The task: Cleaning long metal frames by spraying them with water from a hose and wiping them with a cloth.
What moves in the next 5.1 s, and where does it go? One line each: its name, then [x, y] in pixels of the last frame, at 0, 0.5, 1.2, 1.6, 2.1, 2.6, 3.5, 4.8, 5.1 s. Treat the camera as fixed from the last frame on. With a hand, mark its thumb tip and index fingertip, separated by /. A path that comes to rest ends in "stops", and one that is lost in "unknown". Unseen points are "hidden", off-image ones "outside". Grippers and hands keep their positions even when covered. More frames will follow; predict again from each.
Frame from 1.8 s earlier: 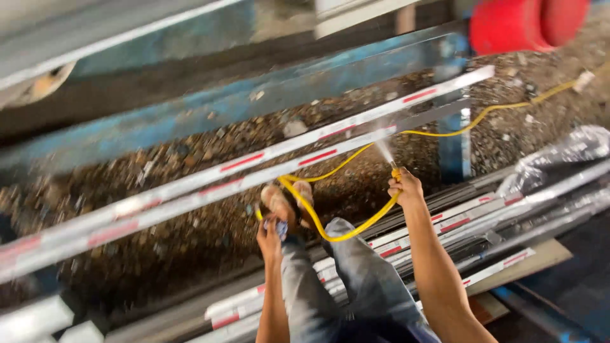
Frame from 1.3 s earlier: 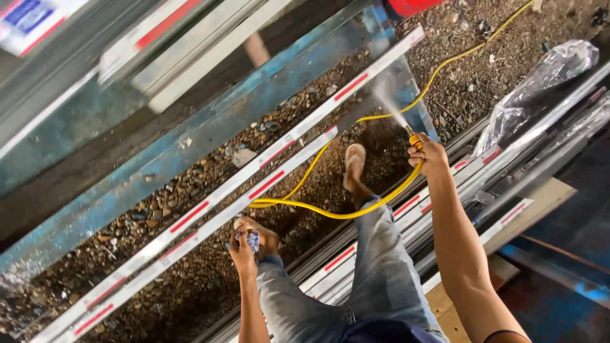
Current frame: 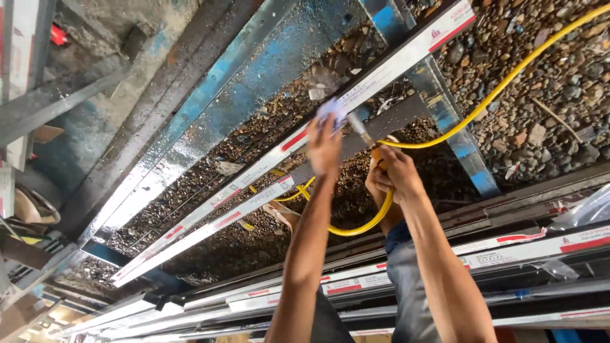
yellow hose with spray nozzle: [377, 155] [390, 165] [386, 175] [363, 193] [363, 178] [464, 146] [404, 132] [229, 208] [203, 226]
blue and white cloth: [331, 112] [440, 40] [420, 33] [285, 138] [288, 147] [300, 134] [317, 125] [241, 289] [236, 305]
long dark metal bar with white and red tape: [272, 159] [272, 159] [272, 159] [272, 159] [272, 159] [269, 160] [277, 155] [246, 159] [246, 159]
left hand: [336, 126]/[329, 117] [444, 62]/[433, 42] [425, 52]/[421, 35] [295, 139]/[288, 141] [299, 150]/[292, 144] [308, 140]/[291, 126] [315, 143]/[317, 127] [243, 294]/[240, 289] [238, 310]/[235, 305]
right hand: [381, 149]/[375, 149] [387, 152]/[373, 152] [393, 165]/[384, 160] [371, 184]/[366, 177] [382, 172]/[372, 164] [470, 131]/[454, 128] [403, 120]/[409, 126] [217, 206]/[229, 200] [192, 225]/[204, 218]

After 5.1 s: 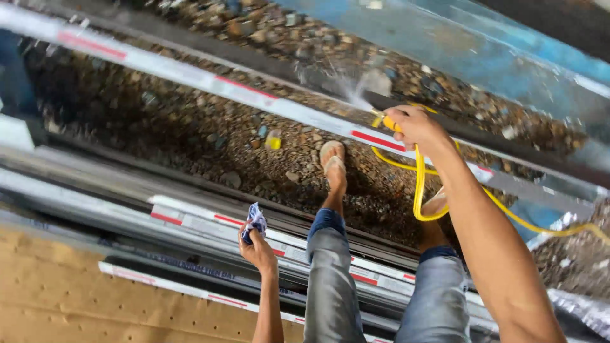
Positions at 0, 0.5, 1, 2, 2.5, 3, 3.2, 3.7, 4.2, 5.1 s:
yellow hose with spray nozzle: [390, 123] [306, 93] [213, 59] outside outside outside [10, 37] [22, 67] outside [168, 116]
blue and white cloth: [254, 222] [225, 271] [195, 247] [64, 223] [46, 193] [152, 69] [161, 70] hidden hidden [265, 199]
long dark metal bar with white and red tape: [281, 108] [281, 108] [281, 108] [281, 108] [281, 108] [221, 57] [236, 64] [248, 68] [227, 58] [356, 73]
left hand: [253, 230]/[252, 221] [223, 280]/[223, 271] [194, 256]/[195, 248] [63, 229]/[64, 222] [48, 200]/[45, 191] [137, 45]/[164, 67] [151, 52]/[170, 68] [144, 45]/[160, 69] [47, 46]/[69, 54] [265, 193]/[269, 189]
right hand: [390, 111]/[388, 115] [301, 84]/[304, 83] [201, 49]/[214, 50] outside outside outside outside/[22, 28] [4, 51]/[33, 56] outside [114, 101]/[133, 94]

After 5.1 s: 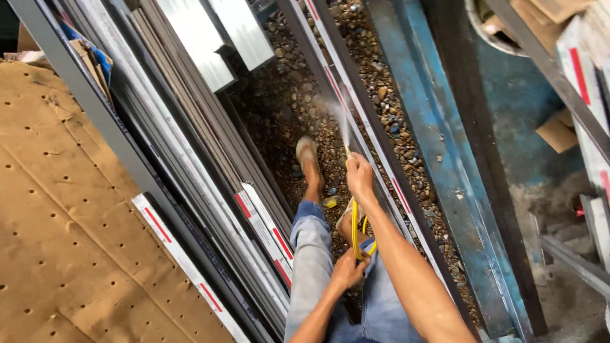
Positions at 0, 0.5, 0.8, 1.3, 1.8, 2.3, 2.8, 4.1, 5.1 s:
yellow hose with spray nozzle: [354, 176] [372, 238] [372, 252] [399, 276] [405, 299] [413, 315] [414, 323] outside outside
blue and white cloth: [361, 261] [368, 322] outside outside outside outside outside outside hidden
left hand: [367, 259]/[367, 257] [376, 318]/[375, 313] outside outside outside outside outside outside outside
right hand: [351, 156]/[349, 151] [375, 220]/[368, 216] [376, 246]/[373, 236] [400, 275]/[392, 270] [404, 292]/[399, 282] [414, 289]/[407, 289] [418, 309]/[414, 297] outside outside

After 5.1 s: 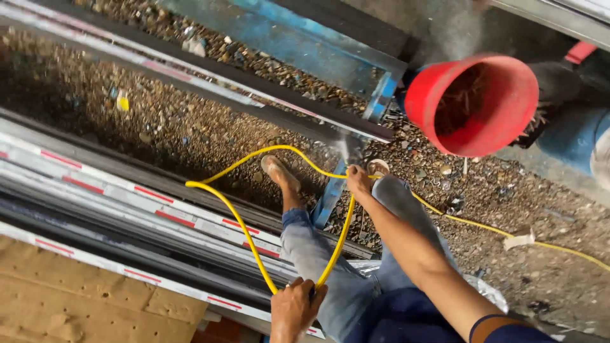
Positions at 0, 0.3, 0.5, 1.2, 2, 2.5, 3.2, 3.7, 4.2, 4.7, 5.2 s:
yellow hose with spray nozzle: [350, 173] [321, 163] [334, 172] [277, 162] [229, 166] [296, 192] [323, 235] [326, 234] [336, 206] [342, 202] [347, 201]
blue and white cloth: hidden hidden hidden [353, 306] [359, 269] [305, 243] [290, 169] [292, 171] [321, 216] [326, 207] [334, 214]
left hand: [325, 286]/[309, 296] [349, 313]/[335, 327] [361, 319]/[348, 336] [360, 294]/[355, 308] [363, 257]/[361, 250] [289, 236]/[296, 230] [280, 167]/[284, 163] [280, 173]/[289, 169] [313, 197]/[325, 199] [330, 189]/[335, 193] [328, 198]/[342, 200]
right hand: [351, 166]/[346, 168] [321, 158]/[316, 157] [334, 165]/[329, 164] [280, 149]/[275, 144] [222, 169]/[218, 156] [290, 197]/[287, 184] [318, 239]/[314, 225] [320, 240]/[316, 225] [327, 213]/[335, 204] [333, 211]/[338, 203] [340, 207]/[344, 199]

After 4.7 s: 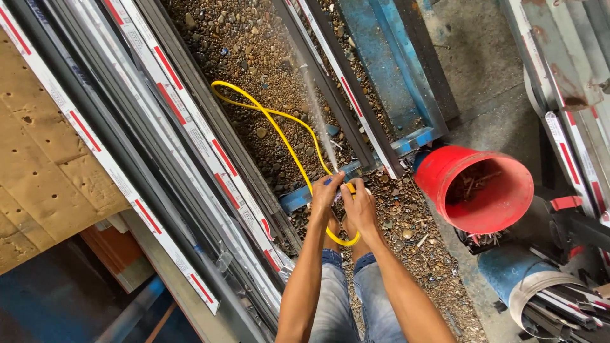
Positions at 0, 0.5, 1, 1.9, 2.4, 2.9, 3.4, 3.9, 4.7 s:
yellow hose with spray nozzle: [350, 188] [355, 190] [357, 171] [379, 211] [387, 211] [382, 210] [377, 203] [381, 206] [373, 193]
blue and white cloth: [330, 185] [335, 194] [341, 248] [344, 166] [350, 168] [354, 191] [356, 178] [343, 142] [332, 146]
long dark metal bar with white and red tape: [322, 81] [322, 81] [322, 81] [322, 81] [337, 124] [338, 127] [339, 130] [332, 123] [319, 114]
left hand: [346, 171]/[343, 179] [342, 176]/[347, 187] [355, 241]/[352, 249] [353, 160]/[343, 163] [360, 162]/[341, 163] [360, 177]/[356, 174] [365, 171]/[353, 170] [356, 135]/[327, 137] [344, 150]/[329, 137]
right hand: [342, 188]/[346, 186] [349, 189]/[352, 187] [351, 169]/[354, 170] [385, 203]/[381, 207] [391, 207]/[386, 208] [384, 208]/[380, 205] [376, 201]/[373, 200] [383, 202]/[380, 202] [372, 193]/[368, 192]

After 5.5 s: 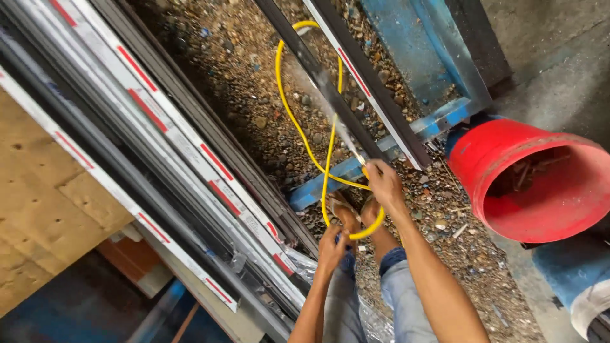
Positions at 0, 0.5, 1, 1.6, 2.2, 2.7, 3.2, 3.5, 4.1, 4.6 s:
yellow hose with spray nozzle: [367, 171] [342, 112] [289, 20] [285, 31] outside outside outside outside outside outside
blue and white cloth: [339, 240] [341, 218] [267, 124] [197, 56] [189, 34] outside outside outside outside outside
long dark metal bar with white and red tape: [316, 74] [316, 74] [316, 74] [316, 74] [316, 74] [316, 74] outside outside stops
left hand: [348, 229]/[349, 233] [335, 198]/[343, 201] [262, 113]/[270, 118] [180, 40]/[192, 46] [169, 16]/[187, 24] outside outside outside outside outside
right hand: [372, 164]/[368, 163] [331, 110]/[337, 109] [284, 26]/[291, 23] [276, 29]/[283, 25] outside outside outside outside outside outside

